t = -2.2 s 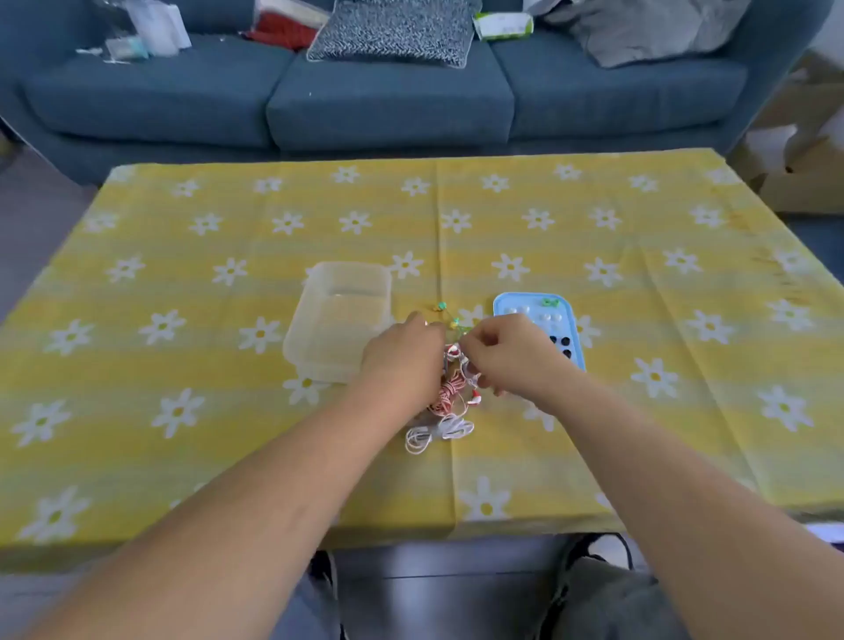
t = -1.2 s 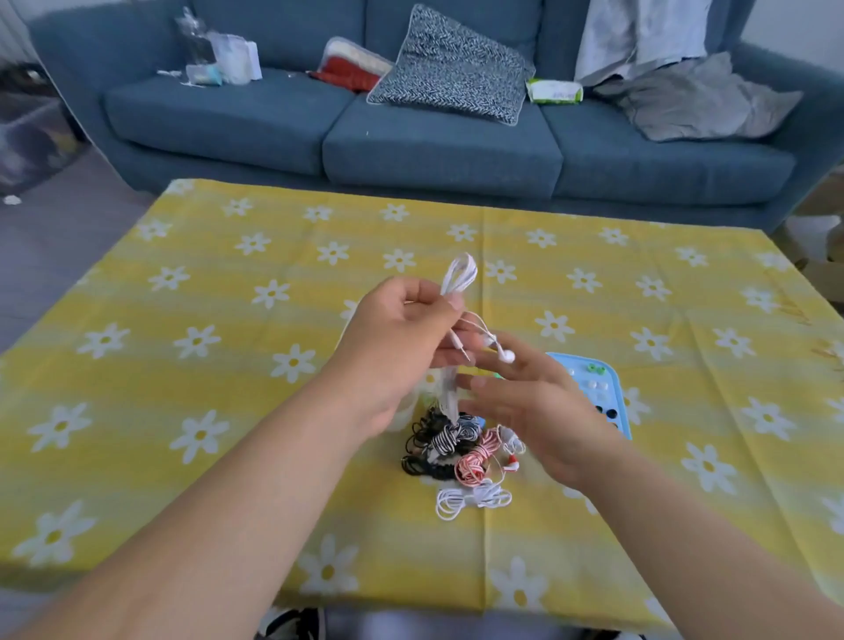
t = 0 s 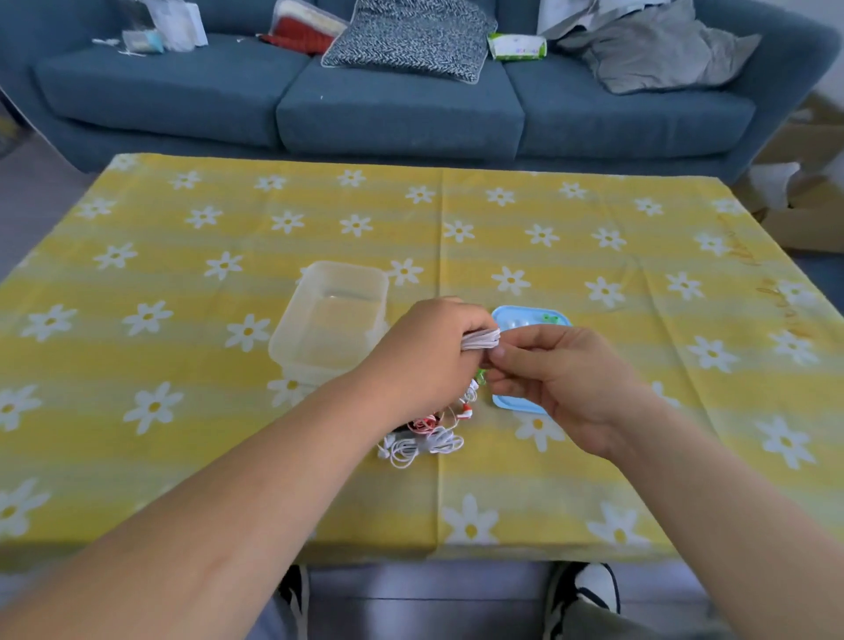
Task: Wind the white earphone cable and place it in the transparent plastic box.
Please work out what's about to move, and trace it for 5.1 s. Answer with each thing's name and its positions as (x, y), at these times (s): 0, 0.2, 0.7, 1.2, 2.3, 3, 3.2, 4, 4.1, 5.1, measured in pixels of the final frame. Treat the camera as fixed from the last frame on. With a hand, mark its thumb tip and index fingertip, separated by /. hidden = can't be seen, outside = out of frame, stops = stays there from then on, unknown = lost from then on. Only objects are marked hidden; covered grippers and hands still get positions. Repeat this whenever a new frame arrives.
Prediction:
white earphones: (480, 340) (498, 344) (505, 332) (502, 326) (499, 352) (431, 306) (430, 302) (439, 299) (441, 296) (455, 309)
left hand: (473, 347)/(499, 349) (500, 348)/(511, 365) (523, 341)/(506, 357) (527, 326)/(520, 347) (519, 363)/(522, 360) (460, 312)/(460, 311) (460, 307)/(460, 305) (474, 298)/(469, 302) (473, 297)/(468, 301) (483, 317)/(487, 317)
right hand: (495, 360)/(490, 355) (516, 362)/(511, 354) (548, 358)/(544, 359) (526, 361)/(529, 364) (585, 404)/(577, 411) (482, 321)/(478, 309) (480, 318)/(476, 307) (484, 317)/(480, 307) (484, 317)/(477, 307) (500, 327)/(488, 309)

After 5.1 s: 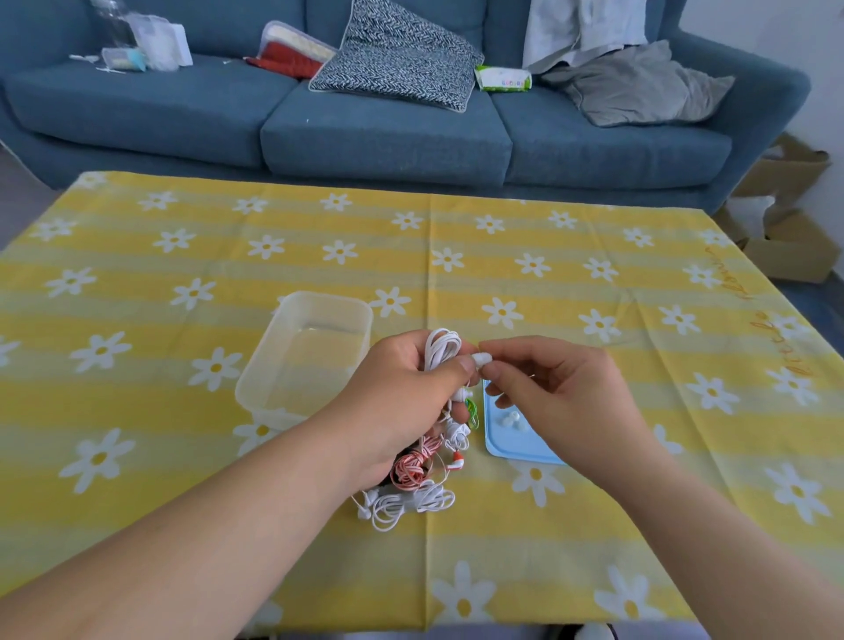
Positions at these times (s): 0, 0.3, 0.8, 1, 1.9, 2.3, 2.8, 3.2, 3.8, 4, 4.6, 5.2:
white earphones: (443, 351) (450, 352) (447, 353) (461, 353) (475, 374) (499, 395) (480, 396) (428, 371) (403, 366) (400, 363) (410, 365) (364, 347)
left hand: (474, 359)/(478, 359) (481, 361)/(485, 357) (485, 360)/(481, 361) (492, 358)/(495, 346) (508, 373)/(513, 376) (532, 401)/(532, 398) (514, 402)/(514, 399) (469, 370)/(469, 366) (439, 361)/(441, 359) (439, 355)/(439, 353) (448, 366)/(449, 362) (402, 350)/(403, 347)
right hand: (493, 370)/(480, 351) (502, 371)/(495, 357) (487, 401)/(490, 390) (489, 397)/(494, 386) (525, 384)/(520, 386) (574, 418)/(571, 423) (551, 411)/(546, 412) (491, 376)/(479, 371) (455, 381)/(446, 370) (457, 376)/(444, 365) (468, 369)/(463, 360) (433, 365)/(427, 333)

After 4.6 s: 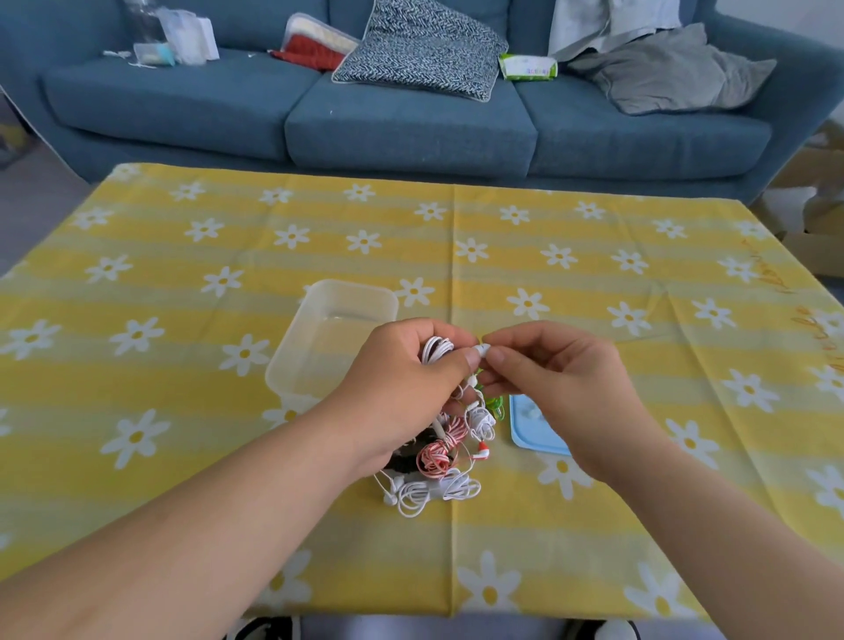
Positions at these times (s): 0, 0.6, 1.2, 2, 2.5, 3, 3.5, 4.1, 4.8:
white earphones: (438, 351) (388, 333) hidden hidden hidden hidden (338, 392) stops
white earphones: hidden (387, 424) (387, 424) (409, 398) (439, 340) (495, 408) (509, 387) (504, 384) (525, 393)
left hand: (477, 353)/(477, 349) (430, 336)/(430, 333) (345, 367)/(349, 354) (388, 408)/(379, 406) (454, 322)/(467, 308) (554, 385)/(583, 379) (575, 388)/(592, 376) (584, 397)/(589, 390) (558, 364)/(553, 377)
right hand: (496, 357)/(490, 347) (460, 352)/(454, 320) (397, 354)/(387, 333) (426, 422)/(423, 410) (455, 389)/(445, 378) (577, 392)/(530, 361) (586, 417)/(566, 374) (578, 403)/(575, 371) (573, 397)/(578, 372)

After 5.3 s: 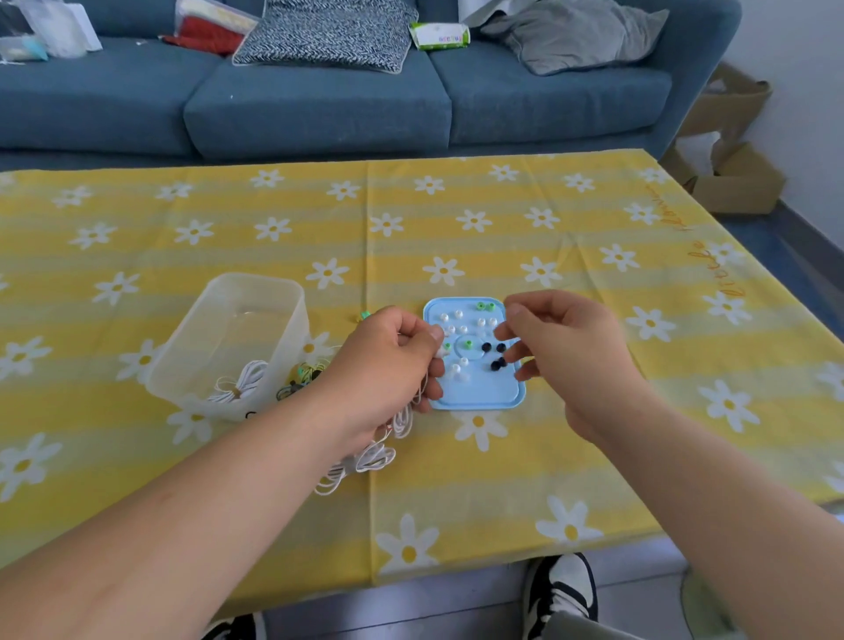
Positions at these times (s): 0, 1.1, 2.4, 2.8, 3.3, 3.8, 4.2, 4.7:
white earphones: (425, 376) (380, 351) (371, 326) (375, 326) (386, 339) (383, 345) (366, 323) (370, 316)
left hand: (436, 327)/(437, 340) (385, 329)/(388, 334) (371, 308)/(370, 321) (371, 310)/(374, 320) (380, 319)/(380, 327) (379, 326)/(379, 333) (358, 304)/(363, 314) (364, 296)/(366, 302)
right hand: (516, 314)/(506, 308) (413, 337)/(407, 333) (389, 325)/(386, 318) (407, 319)/(396, 314) (468, 337)/(453, 331) (459, 369)/(448, 377) (390, 342)/(383, 333) (389, 337)/(384, 327)

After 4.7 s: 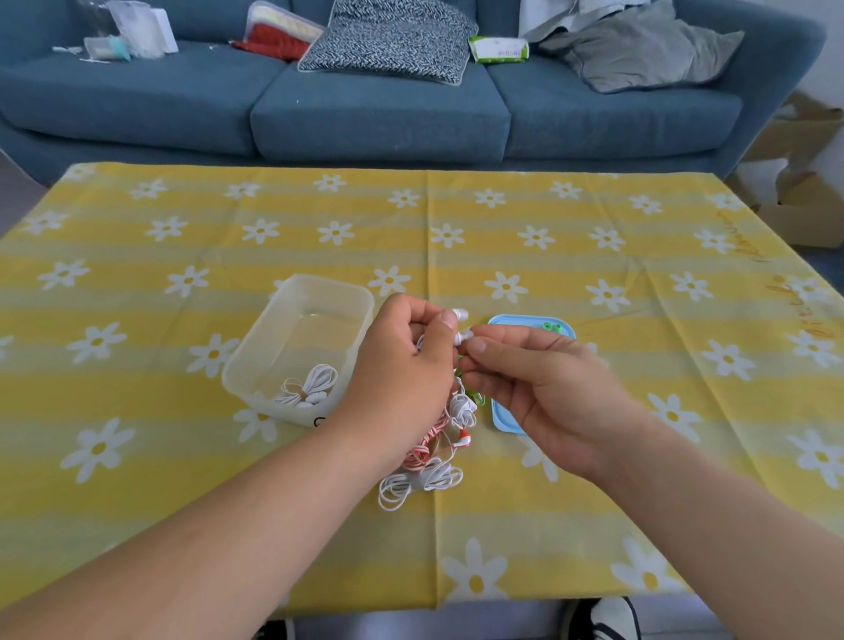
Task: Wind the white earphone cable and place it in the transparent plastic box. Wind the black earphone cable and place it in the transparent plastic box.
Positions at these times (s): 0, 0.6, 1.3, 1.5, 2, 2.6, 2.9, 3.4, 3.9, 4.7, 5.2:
white earphones: (456, 331) (446, 322) (319, 336) (322, 369) (315, 374) stops
white earphones with cable tie: (419, 482) (419, 482) (419, 482) (419, 482) (431, 477) (458, 395) (453, 363) (429, 279) (423, 457) (429, 474) (439, 471)
left hand: (449, 310)/(451, 316) (431, 303)/(435, 308) (307, 330)/(310, 330) (306, 351)/(311, 353) (414, 465)/(388, 465) (448, 404)/(423, 424) (499, 382)/(437, 396) (421, 297)/(442, 315) (468, 384)/(452, 354) (513, 368)/(528, 373) (520, 384)/(521, 376)
right hand: (478, 356)/(468, 344) (473, 352)/(462, 331) (382, 343)/(355, 327) (381, 344)/(356, 328) (422, 385)/(409, 396) (478, 425)/(458, 436) (462, 429)/(448, 396) (454, 359)/(450, 394) (476, 356)/(475, 376) (533, 371)/(500, 371) (519, 356)/(496, 366)

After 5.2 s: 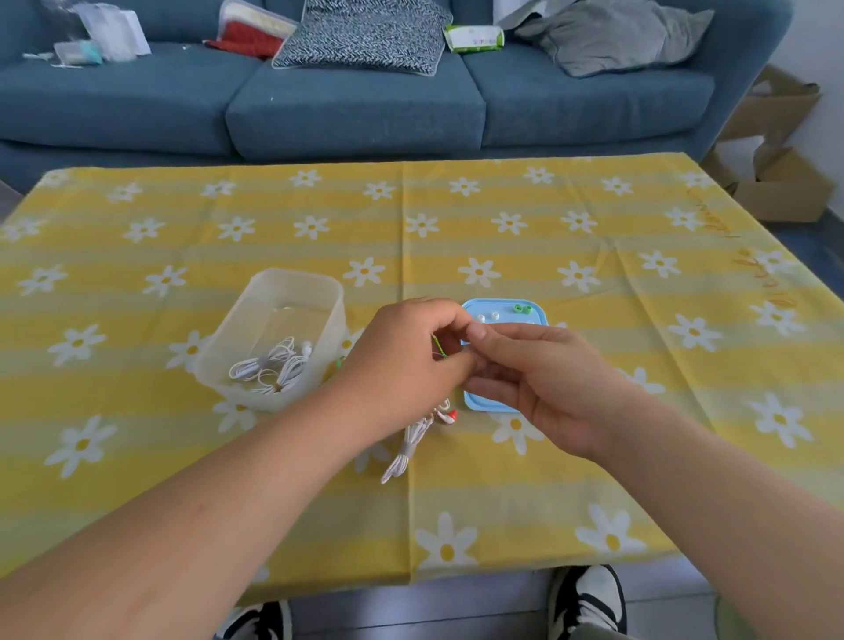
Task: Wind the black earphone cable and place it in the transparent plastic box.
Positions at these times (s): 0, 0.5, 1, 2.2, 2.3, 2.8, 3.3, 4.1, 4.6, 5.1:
left hand: (478, 359)/(478, 351) (450, 326)/(461, 338) (451, 327)/(462, 314) (453, 353)/(457, 347) (451, 351)/(455, 345) (443, 344)/(447, 337) (449, 321)/(447, 311) (445, 316)/(447, 311) (444, 314)/(444, 306) (451, 318)/(449, 311)
right hand: (475, 332)/(457, 344) (467, 354)/(457, 343) (468, 343)/(466, 350) (506, 366)/(490, 361) (511, 366)/(498, 368) (510, 345)/(495, 346) (474, 330)/(464, 321) (472, 328)/(458, 318) (463, 324)/(456, 315) (475, 329)/(466, 316)

